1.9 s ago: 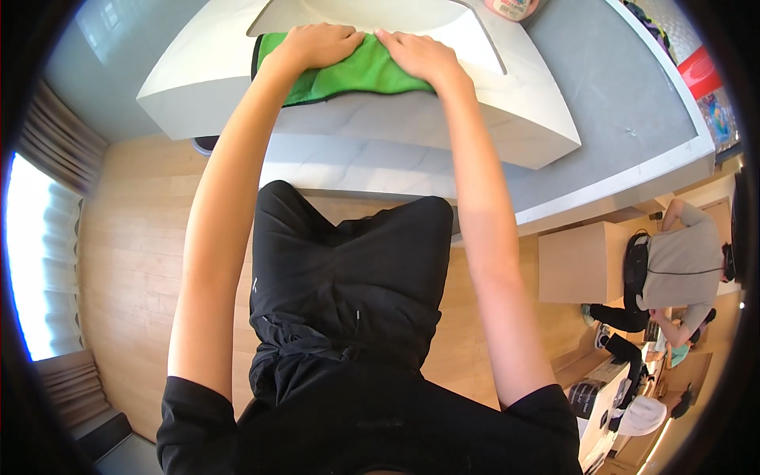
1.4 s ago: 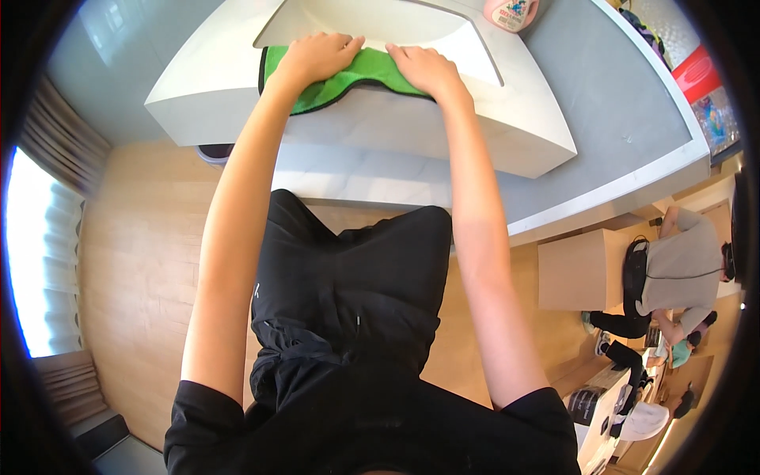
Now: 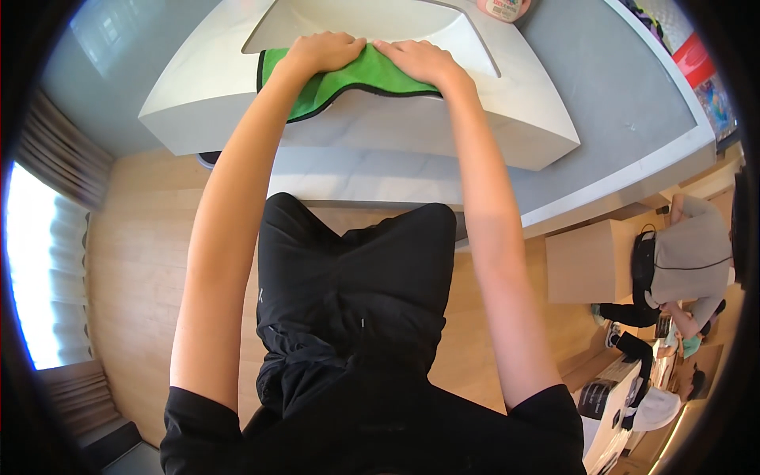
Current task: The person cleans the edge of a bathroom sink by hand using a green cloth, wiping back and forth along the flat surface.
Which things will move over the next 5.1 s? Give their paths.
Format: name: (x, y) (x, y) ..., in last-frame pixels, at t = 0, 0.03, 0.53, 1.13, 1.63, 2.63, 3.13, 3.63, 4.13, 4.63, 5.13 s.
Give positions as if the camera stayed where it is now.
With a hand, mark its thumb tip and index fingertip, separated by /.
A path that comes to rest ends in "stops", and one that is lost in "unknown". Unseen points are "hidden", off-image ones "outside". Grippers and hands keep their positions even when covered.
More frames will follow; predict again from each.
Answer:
green cloth with black trim: (362, 67) (363, 65) (363, 74) (372, 85) (368, 94) (362, 84) (353, 101) (313, 98) (228, 97) (282, 97) (416, 94)
left hand: (361, 44)/(351, 48) (360, 42)/(351, 45) (357, 45)/(350, 47) (354, 75)/(354, 54) (351, 89)/(350, 65) (344, 62)/(342, 49) (329, 122)/(331, 85) (286, 76)/(284, 57) (202, 79)/(212, 63) (259, 69)/(268, 49) (415, 64)/(413, 46)
right hand: (376, 45)/(392, 56) (377, 43)/(392, 57) (390, 48)/(400, 64) (395, 82)/(411, 60) (386, 92)/(408, 69) (386, 53)/(394, 62) (373, 104)/(396, 68) (323, 82)/(350, 47) (240, 71)/(264, 42) (312, 66)/(337, 41) (461, 78)/(474, 60)

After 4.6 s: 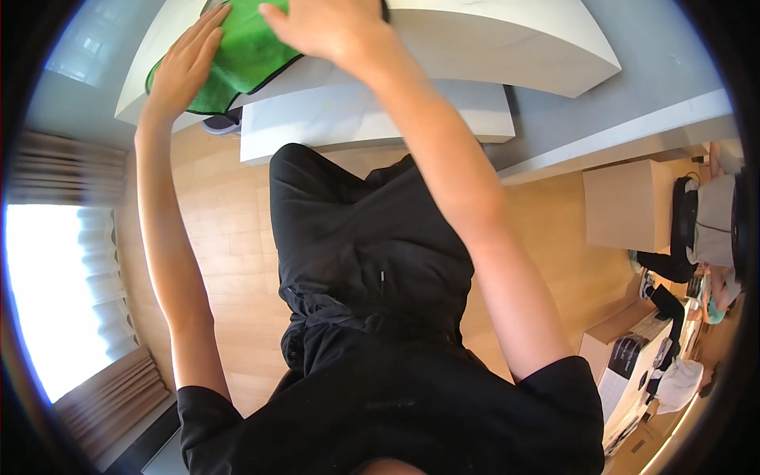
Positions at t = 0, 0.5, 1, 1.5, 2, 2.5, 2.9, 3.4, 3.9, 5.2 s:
green cloth with black trim: (247, 50) (409, 14) (411, 9) (193, 71) (290, 25) (428, 14) (310, 19) (207, 60) (344, 20) (371, 5)
left hand: (213, 30)/(222, 7) outside outside (166, 66)/(172, 42) (261, 16)/outside (412, 1)/outside (278, 6)/outside (180, 49)/(191, 21) outside outside
right hand: (270, 8)/outside outside outside (200, 44)/(206, 21) (312, 1)/outside outside outside (213, 30)/(237, 4) outside outside

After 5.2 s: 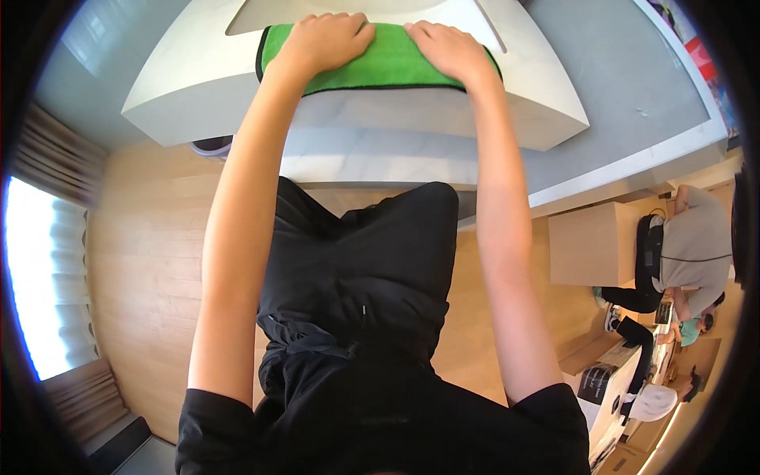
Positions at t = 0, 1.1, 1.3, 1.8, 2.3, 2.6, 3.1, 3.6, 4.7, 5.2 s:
green cloth with black trim: (382, 57) (367, 65) (360, 52) (364, 53) (358, 74) (355, 74) (362, 53) (363, 50) (356, 73) (356, 60)
left hand: (364, 31)/(354, 28) (355, 31)/(347, 29) (346, 11)/(342, 18) (335, 25)/(333, 26) (328, 83)/(327, 47) (322, 70)/(326, 40) (341, 22)/(334, 32) (332, 23)/(324, 30) (316, 89)/(322, 56) (331, 29)/(329, 28)
right hand: (410, 27)/(415, 38) (388, 31)/(398, 31) (386, 18)/(400, 26) (396, 27)/(406, 43) (400, 78)/(413, 52) (393, 84)/(415, 55) (390, 25)/(403, 34) (401, 23)/(405, 30) (403, 78)/(414, 51) (381, 24)/(400, 27)

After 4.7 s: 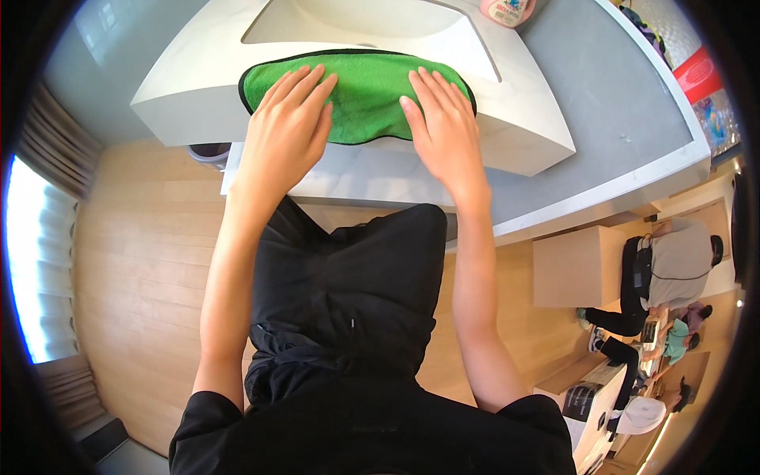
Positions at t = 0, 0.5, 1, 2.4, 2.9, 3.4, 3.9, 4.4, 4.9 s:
green cloth with black trim: (362, 94) (360, 80) (361, 68) (359, 80) (361, 66) (367, 82) (363, 83) (370, 61) (365, 72)
left hand: (325, 106)/(333, 75) (340, 48)/(337, 47) (339, 43)/(334, 47) (351, 52)/(335, 48) (340, 40)/(336, 37) (338, 90)/(345, 61) (340, 77)/(344, 53) (363, 43)/(351, 47) (346, 50)/(345, 48)
right hand: (405, 102)/(416, 76) (387, 48)/(403, 51) (402, 46)/(409, 57) (387, 46)/(403, 63) (402, 45)/(407, 55) (406, 84)/(416, 67) (388, 80)/(413, 61) (390, 43)/(404, 48) (412, 51)/(414, 61)

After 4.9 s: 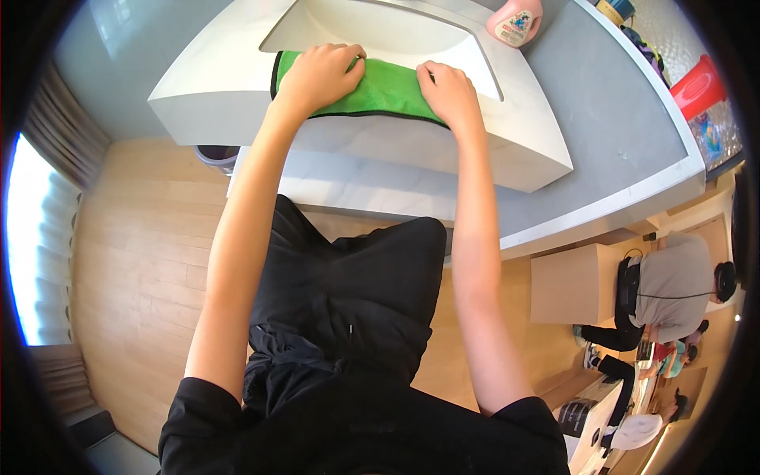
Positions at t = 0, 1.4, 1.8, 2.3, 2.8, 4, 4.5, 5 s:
green cloth with black trim: (375, 88) (382, 78) (379, 86) (381, 99) (385, 83) (387, 86) (386, 98) (391, 79)
left hand: (358, 65)/(357, 63) (370, 53)/(362, 57) (355, 63)/(355, 61) (352, 113)/(356, 84) (365, 73)/(366, 54) (360, 77)/(364, 60) (358, 108)/(363, 84) (384, 71)/(373, 60)
right hand: (420, 69)/(422, 79) (418, 61)/(422, 73) (427, 73)/(427, 82) (420, 120)/(436, 99) (411, 80)/(431, 73) (422, 88)/(431, 77) (415, 124)/(434, 97) (414, 65)/(420, 66)

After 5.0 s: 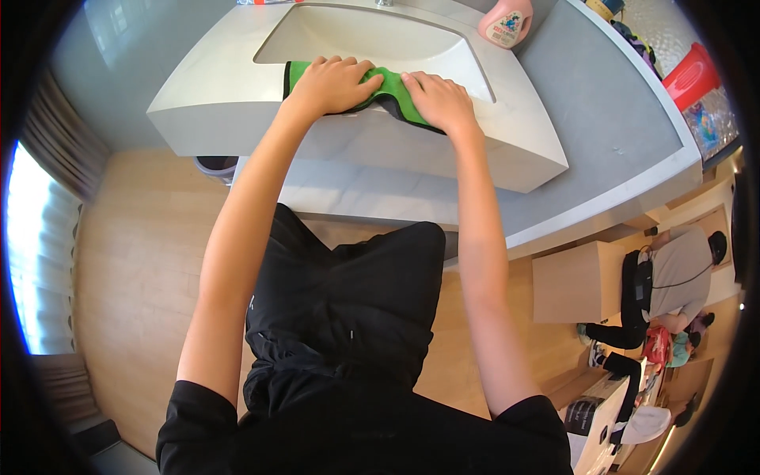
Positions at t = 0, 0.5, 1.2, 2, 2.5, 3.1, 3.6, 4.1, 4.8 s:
green cloth with black trim: (385, 85) (380, 79) (383, 102) (386, 77) (385, 85) (383, 108) (381, 82) (381, 79) (385, 106)
left hand: (377, 78)/(367, 67) (363, 66)/(354, 69) (356, 121)/(365, 91) (375, 65)/(368, 66) (364, 82)/(365, 66) (353, 118)/(355, 94) (358, 76)/(364, 67) (358, 71)/(353, 76) (354, 122)/(360, 97)
right hand: (407, 70)/(413, 71) (420, 73)/(421, 83) (415, 124)/(432, 102) (414, 62)/(420, 78) (421, 84)/(423, 84) (410, 133)/(431, 109) (408, 76)/(416, 73) (418, 77)/(420, 88) (415, 131)/(434, 107)

